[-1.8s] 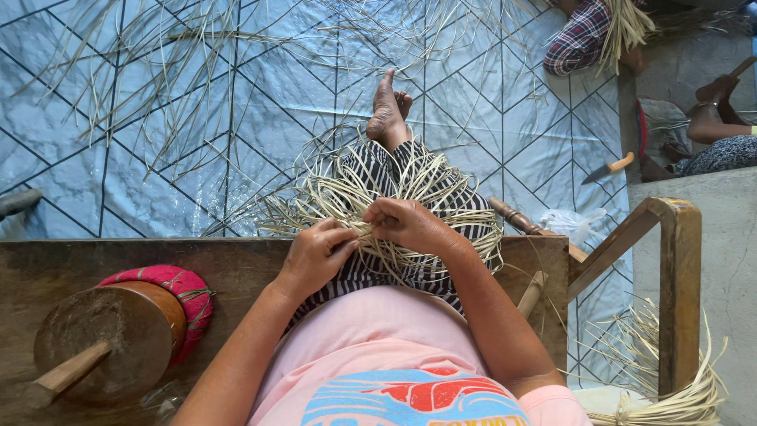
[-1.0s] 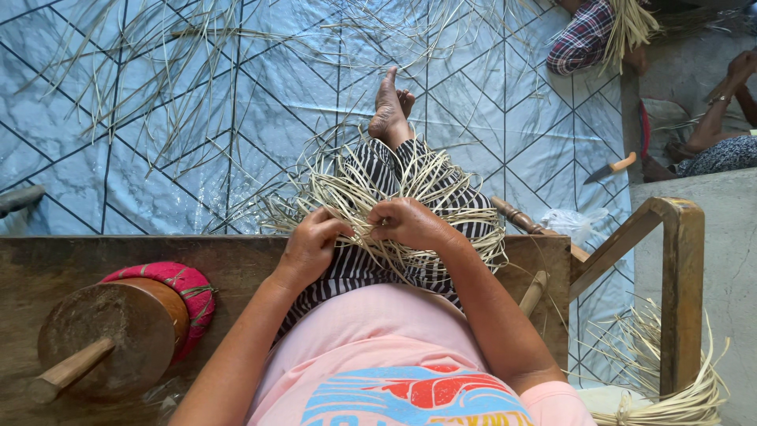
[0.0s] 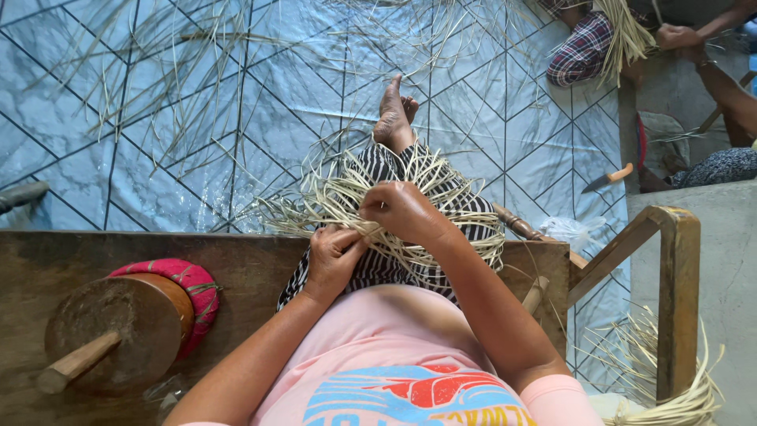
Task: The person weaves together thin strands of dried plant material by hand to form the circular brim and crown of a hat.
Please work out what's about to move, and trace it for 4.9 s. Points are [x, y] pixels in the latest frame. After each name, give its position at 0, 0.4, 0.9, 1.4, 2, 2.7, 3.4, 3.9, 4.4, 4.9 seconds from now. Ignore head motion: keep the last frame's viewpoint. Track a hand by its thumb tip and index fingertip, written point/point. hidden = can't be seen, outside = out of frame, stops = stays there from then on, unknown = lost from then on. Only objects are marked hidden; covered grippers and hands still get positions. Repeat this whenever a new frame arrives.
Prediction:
right hand: [364, 218]/[368, 214] [370, 250]/[377, 250] [383, 244]/[380, 240] [382, 240]/[389, 237] [377, 248]/[390, 245] [364, 230]/[365, 233] [370, 233]/[369, 228] [374, 276]/[375, 268] [386, 237]/[395, 242] [382, 243]/[398, 241]

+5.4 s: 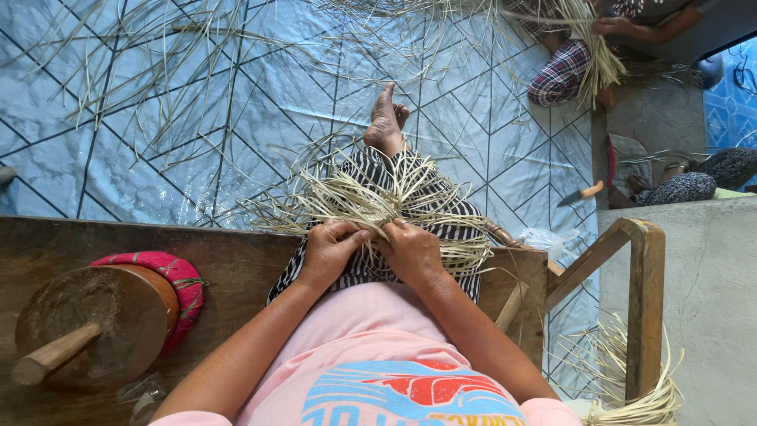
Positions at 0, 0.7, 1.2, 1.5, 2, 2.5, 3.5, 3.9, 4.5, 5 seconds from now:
partly woven straw hat with loose strands: [375, 214] [378, 209] [387, 203] [396, 193] [396, 181] [387, 178] [387, 182] [386, 183] [396, 181] [393, 185]
left hand: [369, 234]/[365, 232] [375, 222]/[372, 223] [376, 211]/[375, 213] [389, 200]/[387, 200] [389, 191]/[385, 193] [382, 188]/[377, 190] [381, 195]/[384, 194] [369, 197]/[365, 196] [386, 183]/[384, 192] [390, 196]/[388, 193]
right hand: [377, 240]/[388, 236] [382, 232]/[393, 231] [401, 221]/[400, 223] [397, 217]/[399, 213] [392, 206]/[403, 203] [384, 214]/[391, 212] [381, 190]/[378, 189] [389, 215]/[393, 216] [398, 194]/[399, 197] [391, 209]/[392, 214]

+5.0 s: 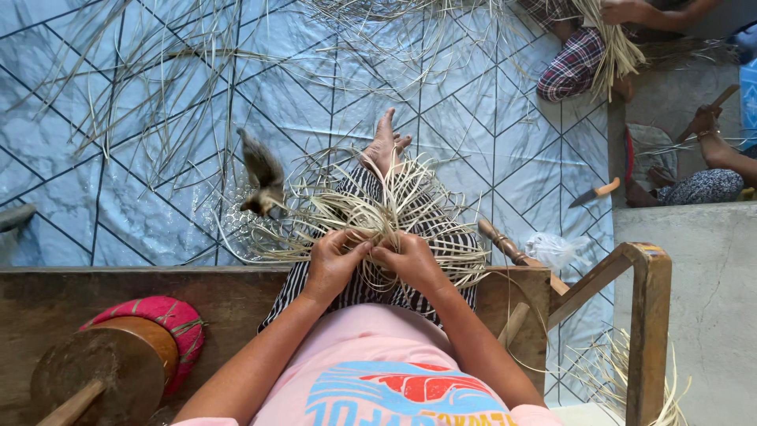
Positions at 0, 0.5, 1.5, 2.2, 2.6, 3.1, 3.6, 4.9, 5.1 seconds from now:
right hand: [375, 252]/[378, 255] [382, 265]/[379, 261] [373, 241]/[377, 234] [380, 254]/[384, 257] [375, 257]/[392, 260] [382, 263]/[378, 252] [374, 238]/[380, 234] [380, 256]/[391, 271] [375, 265]/[378, 259]

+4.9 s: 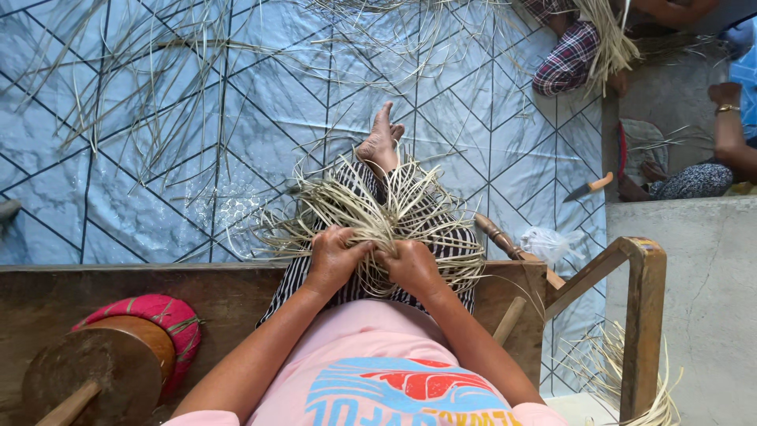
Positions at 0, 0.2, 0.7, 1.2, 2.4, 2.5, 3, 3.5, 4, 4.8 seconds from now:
right hand: [380, 252]/[390, 267] [374, 261]/[377, 255] [390, 242]/[387, 233] [392, 244]/[390, 236] [384, 253]/[393, 246] [385, 254]/[392, 243] [385, 253]/[389, 242] [382, 253]/[391, 255] [378, 267]/[384, 272] [389, 238]/[396, 203]

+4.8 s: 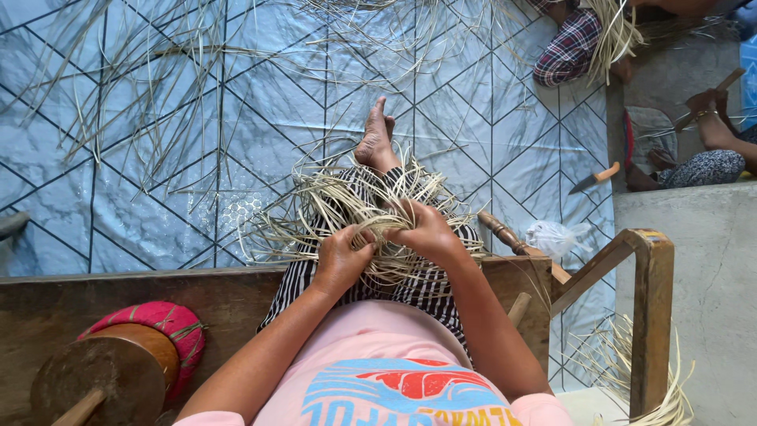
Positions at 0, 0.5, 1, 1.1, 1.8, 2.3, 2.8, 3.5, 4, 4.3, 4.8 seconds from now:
partly woven straw hat with loose strands: [378, 226] [384, 225] [383, 233] [381, 231] [378, 228] [374, 235] [380, 232] [375, 226] [365, 227] [362, 228] [378, 226]
left hand: [375, 244]/[372, 238] [373, 238]/[373, 227] [309, 13]/[310, 18] outside [377, 243]/[356, 236] [363, 229]/[356, 243] [368, 243]/[362, 236] [352, 134]/[344, 131] [201, 168]/[215, 180] [349, 268]/[341, 233] [370, 231]/[363, 221]
right hand: [386, 237]/[392, 201] [373, 265]/[372, 259] [372, 286]/[371, 289] [371, 281]/[365, 281] [362, 274]/[362, 282] [533, 301]/[537, 282] [364, 283]/[382, 268] [364, 275]/[363, 275] [359, 273]/[358, 281] [360, 275]/[359, 274] [391, 254]/[391, 242]

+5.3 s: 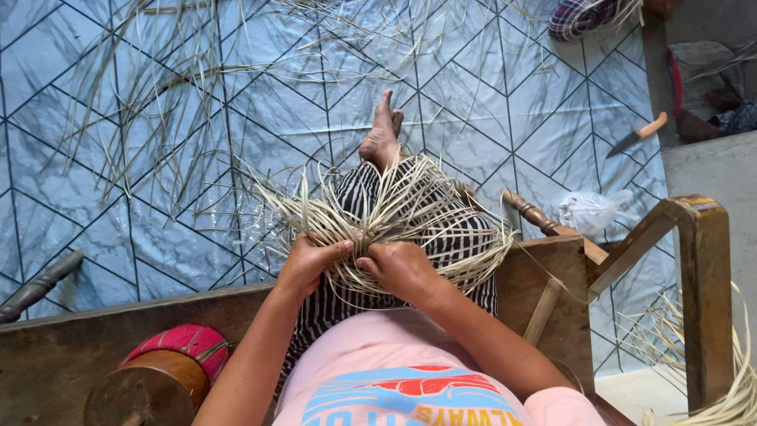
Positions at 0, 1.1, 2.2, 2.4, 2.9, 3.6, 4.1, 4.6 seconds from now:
left hand: [357, 242]/[350, 234] [363, 250]/[361, 239] [365, 249]/[363, 241] [363, 252]/[360, 246] [361, 249]/[360, 246] [369, 242]/[362, 240] [374, 242]/[362, 234] [374, 241]/[363, 234]
right hand: [359, 258]/[375, 261] [358, 216]/[353, 211] [356, 218]/[351, 218] [346, 225]/[346, 223] [349, 224]/[353, 225] [359, 239]/[357, 216] [364, 243]/[374, 228] [360, 213]/[365, 208]

